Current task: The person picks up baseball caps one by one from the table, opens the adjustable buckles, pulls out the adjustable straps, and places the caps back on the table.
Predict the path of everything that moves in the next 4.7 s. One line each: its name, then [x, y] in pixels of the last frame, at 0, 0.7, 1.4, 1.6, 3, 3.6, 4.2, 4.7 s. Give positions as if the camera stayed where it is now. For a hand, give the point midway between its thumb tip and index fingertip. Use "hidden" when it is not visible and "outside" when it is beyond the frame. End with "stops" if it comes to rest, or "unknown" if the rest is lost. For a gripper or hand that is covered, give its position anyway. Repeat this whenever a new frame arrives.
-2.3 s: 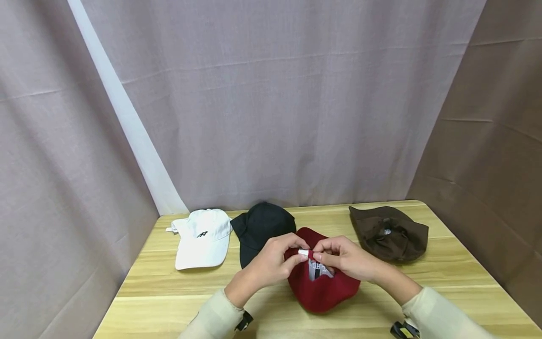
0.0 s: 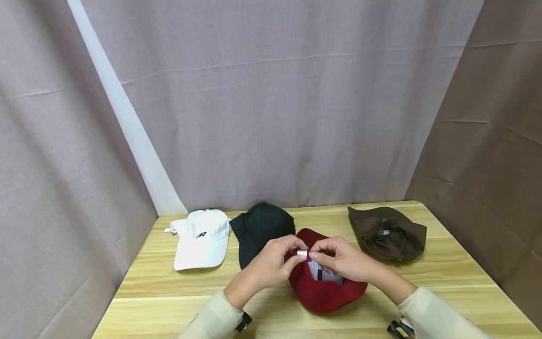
red baseball cap: [325, 281] [325, 281] [326, 281] [326, 282] [327, 282] [332, 268] [319, 257] [316, 254]
left hand: [315, 253] [313, 253] [313, 253] [312, 252] [304, 281] [300, 262] [299, 236] [302, 233]
right hand: [320, 259] [318, 259] [319, 259] [320, 257] [328, 235] [340, 212] [347, 207] [336, 230]

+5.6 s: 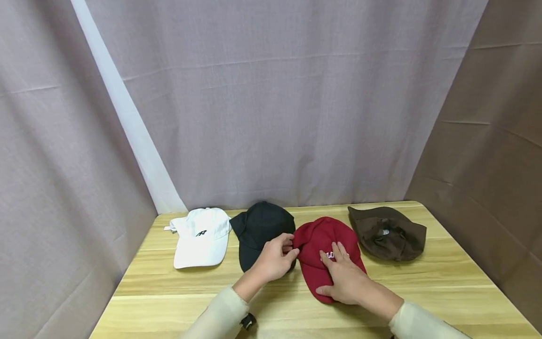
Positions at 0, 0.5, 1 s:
red baseball cap: [325, 250] [326, 242] [324, 232]
left hand: [305, 242] [296, 248] [280, 249]
right hand: [326, 270] [327, 259] [326, 248]

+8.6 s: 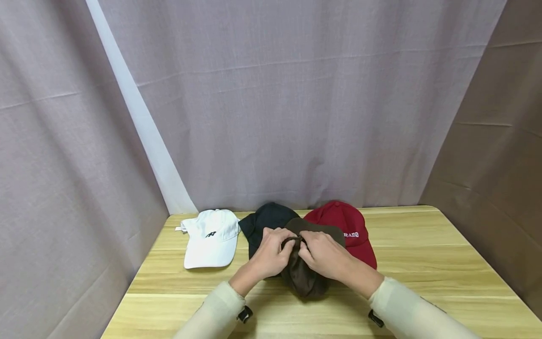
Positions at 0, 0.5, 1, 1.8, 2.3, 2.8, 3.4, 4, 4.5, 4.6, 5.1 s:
left hand: [306, 240] [305, 239] [305, 239] [304, 238] [308, 241] [315, 242] [314, 244] [316, 244] [314, 244] stops

